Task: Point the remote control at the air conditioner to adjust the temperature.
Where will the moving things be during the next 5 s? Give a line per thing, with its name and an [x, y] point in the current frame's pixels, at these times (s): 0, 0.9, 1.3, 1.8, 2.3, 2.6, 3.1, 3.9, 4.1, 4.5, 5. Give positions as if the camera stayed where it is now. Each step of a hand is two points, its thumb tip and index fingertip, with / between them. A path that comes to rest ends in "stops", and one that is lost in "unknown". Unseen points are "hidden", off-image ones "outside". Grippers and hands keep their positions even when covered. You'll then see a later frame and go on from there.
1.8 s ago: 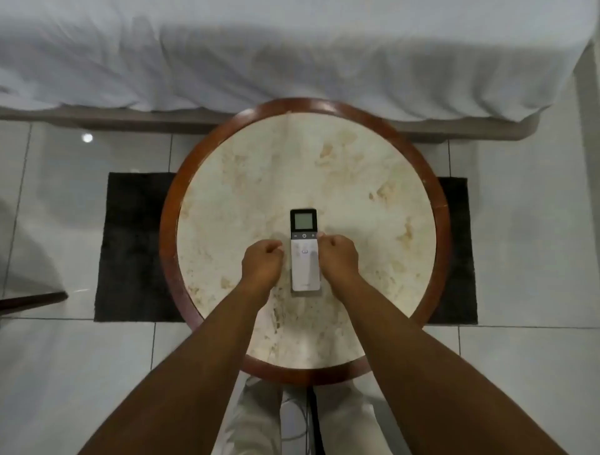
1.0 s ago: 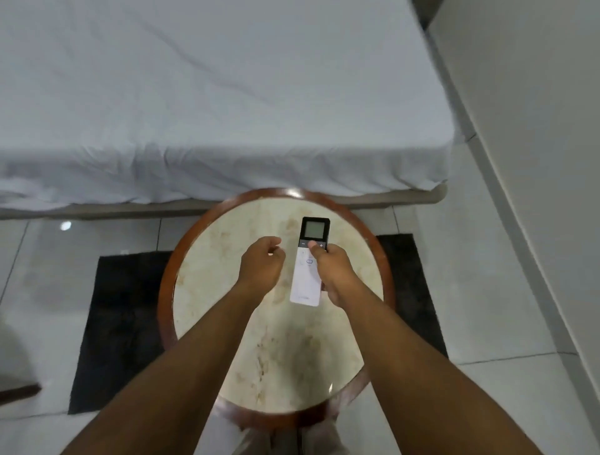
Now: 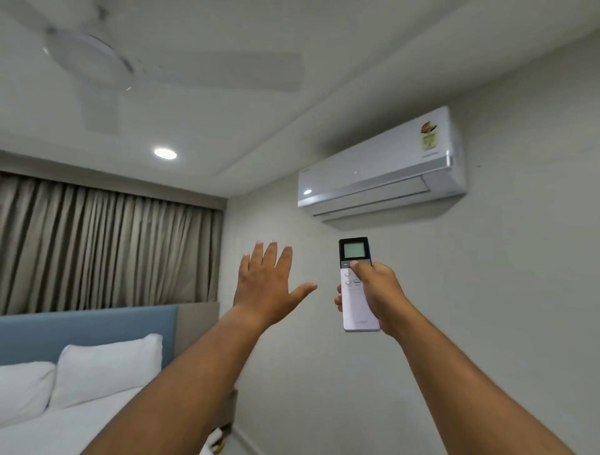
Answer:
white and black remote control: [357, 284] [398, 249] [394, 242] [384, 249] [384, 249] [388, 249] [386, 254] [386, 259] [382, 260] [379, 258] [378, 256]
left hand: [313, 280]/[286, 243] [352, 259]/[316, 214] [339, 254]/[303, 208] [332, 254]/[298, 210] [332, 256]/[299, 210] [334, 255]/[302, 210] [334, 259]/[302, 214] [331, 265]/[299, 224] [328, 265]/[296, 224] [325, 263]/[293, 223] [324, 260]/[293, 220]
right hand: [354, 267]/[349, 277] [397, 241]/[389, 238] [393, 226]/[385, 230] [383, 242]/[379, 245] [381, 241]/[378, 244] [386, 242]/[383, 246] [385, 247]/[381, 250] [385, 253]/[380, 255] [382, 255]/[376, 255] [378, 253]/[373, 252] [377, 251]/[373, 252]

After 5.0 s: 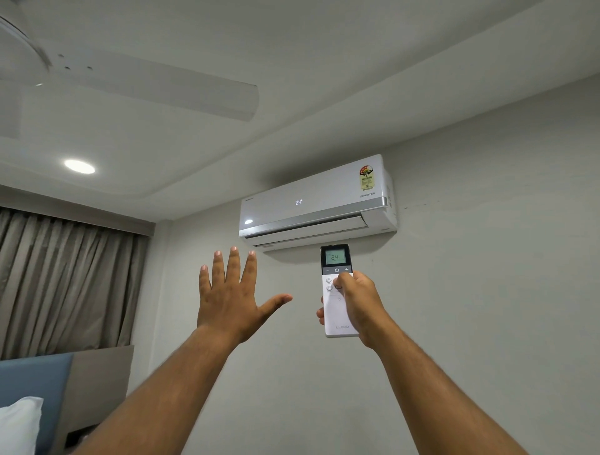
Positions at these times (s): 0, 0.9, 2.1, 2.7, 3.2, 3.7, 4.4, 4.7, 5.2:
white and black remote control: [338, 290] [340, 289] [341, 293] [340, 294] [339, 294] [342, 296] [340, 298] [337, 301] [329, 307]
left hand: [284, 294]/[248, 249] [285, 292]/[247, 245] [283, 297]/[247, 250] [282, 300]/[248, 253] [281, 300]/[248, 252] [285, 302]/[254, 253] [279, 302]/[249, 253] [275, 302]/[244, 252] [271, 303]/[241, 254]
right hand: [338, 284]/[333, 285] [340, 283]/[336, 283] [341, 288]/[336, 287] [338, 287]/[335, 288] [338, 288]/[335, 288] [341, 291]/[337, 291] [339, 293]/[335, 292] [337, 295]/[331, 294] [329, 300]/[324, 300]

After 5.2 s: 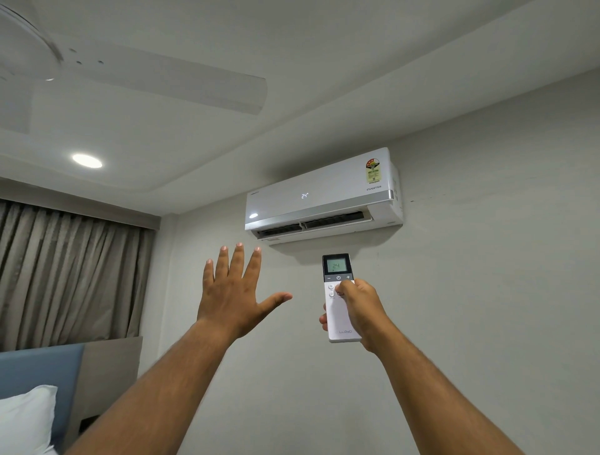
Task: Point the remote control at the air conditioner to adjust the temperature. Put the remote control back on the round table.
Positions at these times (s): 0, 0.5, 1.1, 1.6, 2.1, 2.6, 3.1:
white and black remote control: [340, 297] [340, 299] [330, 300] [229, 327] [111, 392] outside hidden
left hand: [285, 293]/[254, 246] [282, 293]/[250, 247] [269, 274]/[242, 264] [212, 304]/[222, 308] [82, 378]/[95, 378] outside unknown
right hand: [340, 291]/[335, 291] [339, 292]/[334, 295] [334, 284]/[327, 294] [239, 306]/[228, 310] [126, 377]/[100, 387] outside unknown

